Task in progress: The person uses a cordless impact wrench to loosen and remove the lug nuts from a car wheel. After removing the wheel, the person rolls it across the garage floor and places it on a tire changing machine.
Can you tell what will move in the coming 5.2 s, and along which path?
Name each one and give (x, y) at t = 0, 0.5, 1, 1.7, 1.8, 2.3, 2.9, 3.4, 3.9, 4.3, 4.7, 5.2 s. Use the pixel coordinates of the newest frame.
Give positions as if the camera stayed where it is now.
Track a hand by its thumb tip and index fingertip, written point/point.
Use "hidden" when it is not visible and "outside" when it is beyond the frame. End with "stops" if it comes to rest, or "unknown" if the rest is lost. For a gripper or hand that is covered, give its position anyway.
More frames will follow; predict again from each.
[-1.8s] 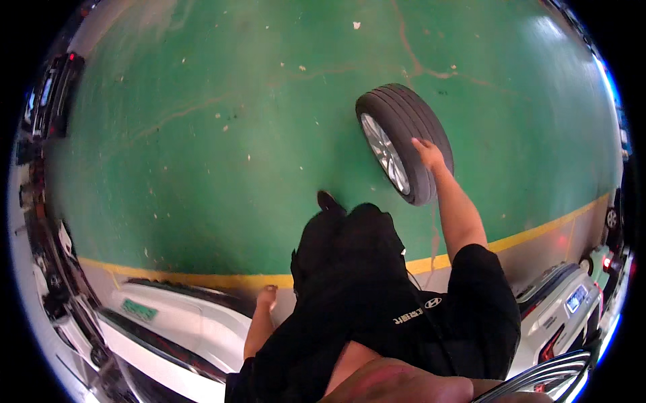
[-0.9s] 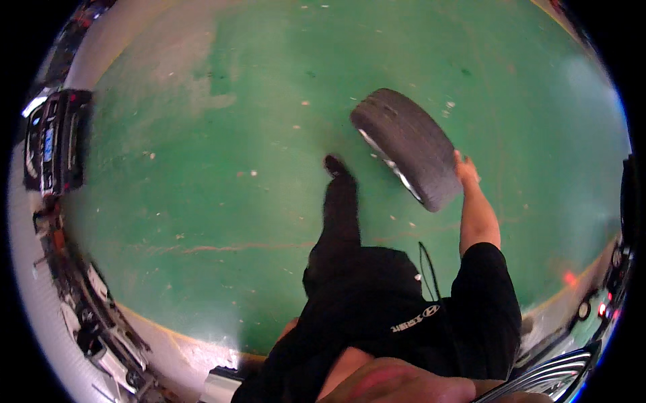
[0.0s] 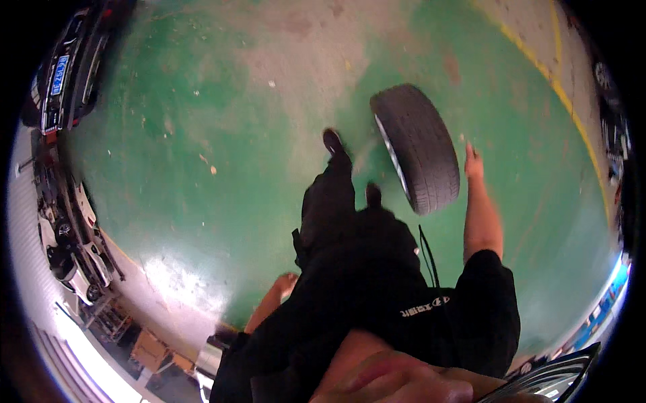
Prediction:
car wheel with black tire and silver alloy rim: (416, 148) (359, 43) outside outside outside outside hidden hidden hidden hidden hidden hidden
left hand: (297, 280)/(298, 278) (198, 80)/(204, 86) (172, 43)/(178, 47) outside outside unknown
right hand: (467, 143)/(470, 145) outside outside outside unknown

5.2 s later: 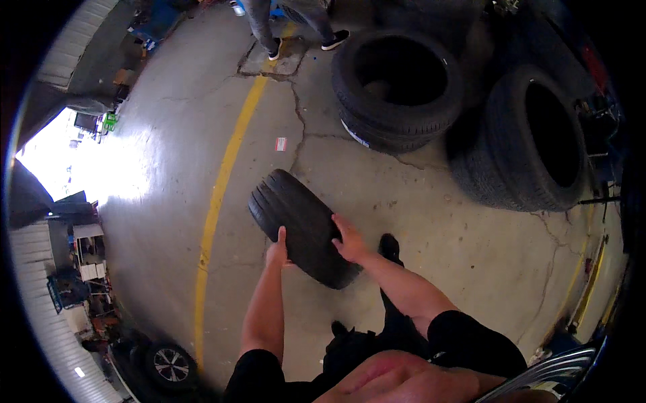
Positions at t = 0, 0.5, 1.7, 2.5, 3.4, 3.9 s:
car wheel with black tire and silver alloy rim: (305, 228) (347, 185) (347, 185) (347, 185) hidden hidden
left hand: (283, 228)/(285, 245) (309, 264)/(305, 257) (152, 188)/(155, 193) (142, 96)/(142, 96) (153, 32)/(154, 33) (177, 29)/(178, 31)
right hand: (332, 239)/(334, 214) (419, 287)/(425, 284) (175, 85)/(180, 85) (178, 44)/(178, 45) (191, 23)/(193, 24) (191, 20)/(193, 20)

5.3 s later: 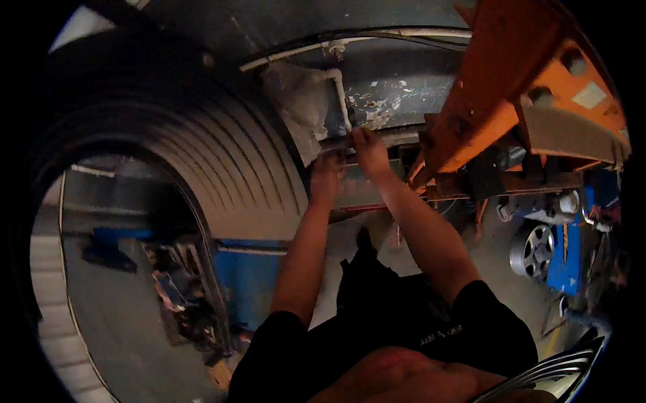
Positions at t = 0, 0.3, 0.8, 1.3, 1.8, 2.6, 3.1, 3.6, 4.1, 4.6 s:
blue air hose with metal coupler: (348, 151) (350, 93) (344, 80) (338, 74) (434, 200) hidden hidden hidden hidden hidden
left hand: (336, 156)/(339, 153) (333, 65)/(346, 73) (336, 58)/(346, 62) (333, 69)/(341, 80) (352, 220)/(350, 216) (497, 306)/(496, 298) (526, 354)/(527, 347) (530, 344)/(530, 337) (551, 342)/(550, 334) (579, 337)/(579, 333)
right hand: (352, 132)/(349, 137) (350, 95)/(345, 103) (345, 83)/(345, 91) (337, 79)/(338, 80) (404, 275)/(402, 267) (421, 387)/(418, 387) (438, 391)/(437, 388) outside (509, 399)/(506, 398) (562, 366)/(560, 365)

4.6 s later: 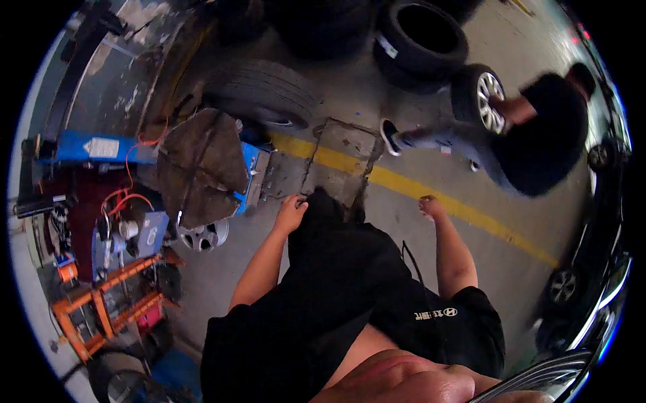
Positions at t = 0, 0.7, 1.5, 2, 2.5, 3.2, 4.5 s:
car wheel with worn tire and silver multi-spoke rim: (259, 96) (259, 96) (262, 72) (264, 73) (262, 73) (245, 70) (241, 84)
left hand: (309, 202)/(305, 198) (302, 147)/(298, 150) (234, 80)/(219, 84) (241, 80)/(225, 83) (234, 81)/(220, 83) (244, 76)/(228, 76) (245, 77)/(230, 84)
right hand: (421, 200)/(421, 199) (354, 86)/(356, 88) (282, 84)/(282, 70) (289, 88)/(288, 73) (285, 85)/(283, 71) (219, 38)/(226, 31) (266, 61)/(270, 68)

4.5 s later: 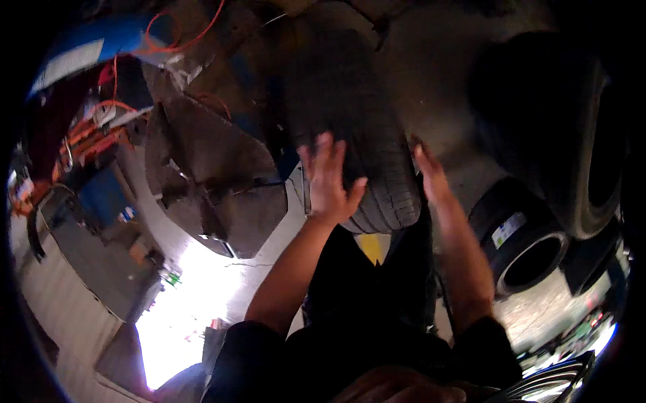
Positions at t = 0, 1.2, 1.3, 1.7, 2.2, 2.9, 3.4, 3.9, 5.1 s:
car wheel with worn tire and silver multi-spoke rim: (351, 136) (345, 147) (342, 146) (352, 145) (360, 136) (353, 138) (351, 138) (349, 138) (346, 139)
tire changer bead breaker arm with lever handle: (368, 20) (368, 20) (368, 20) (364, 9) (368, 7) (362, 13) stops
left hand: (360, 171)/(335, 136) (333, 223)/(318, 195) (351, 202)/(349, 168) (349, 178)/(341, 140) (349, 157)/(339, 117) (342, 171)/(330, 130) unknown
right hand: (419, 145)/(412, 135) (400, 175)/(390, 167) (391, 175)/(386, 169) (418, 13)/(430, 5) (401, 13)/(401, 4) (400, 1)/outside (405, 2)/outside (403, 7)/(407, 7) (401, 10)/(405, 9)

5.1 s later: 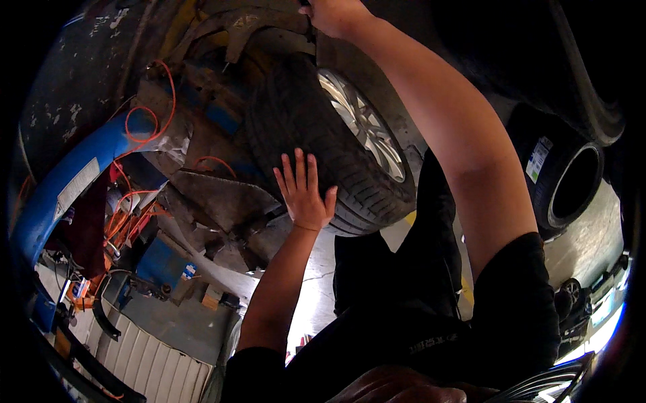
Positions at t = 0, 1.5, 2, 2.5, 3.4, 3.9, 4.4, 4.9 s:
car wheel with worn tire and silver multi-spoke rim: (331, 144) (354, 154) (356, 157) (355, 156) (366, 158) (376, 157) stops
tire changer bead breaker arm with lever handle: (286, 23) (311, 32) stops
right hand: (308, 4)/outside (352, 176)/(373, 152) (350, 178)/(372, 153) (350, 178)/(372, 154) (350, 180)/(371, 154) (345, 183)/(369, 155) (340, 185)/(362, 155) (341, 186)/(358, 157)

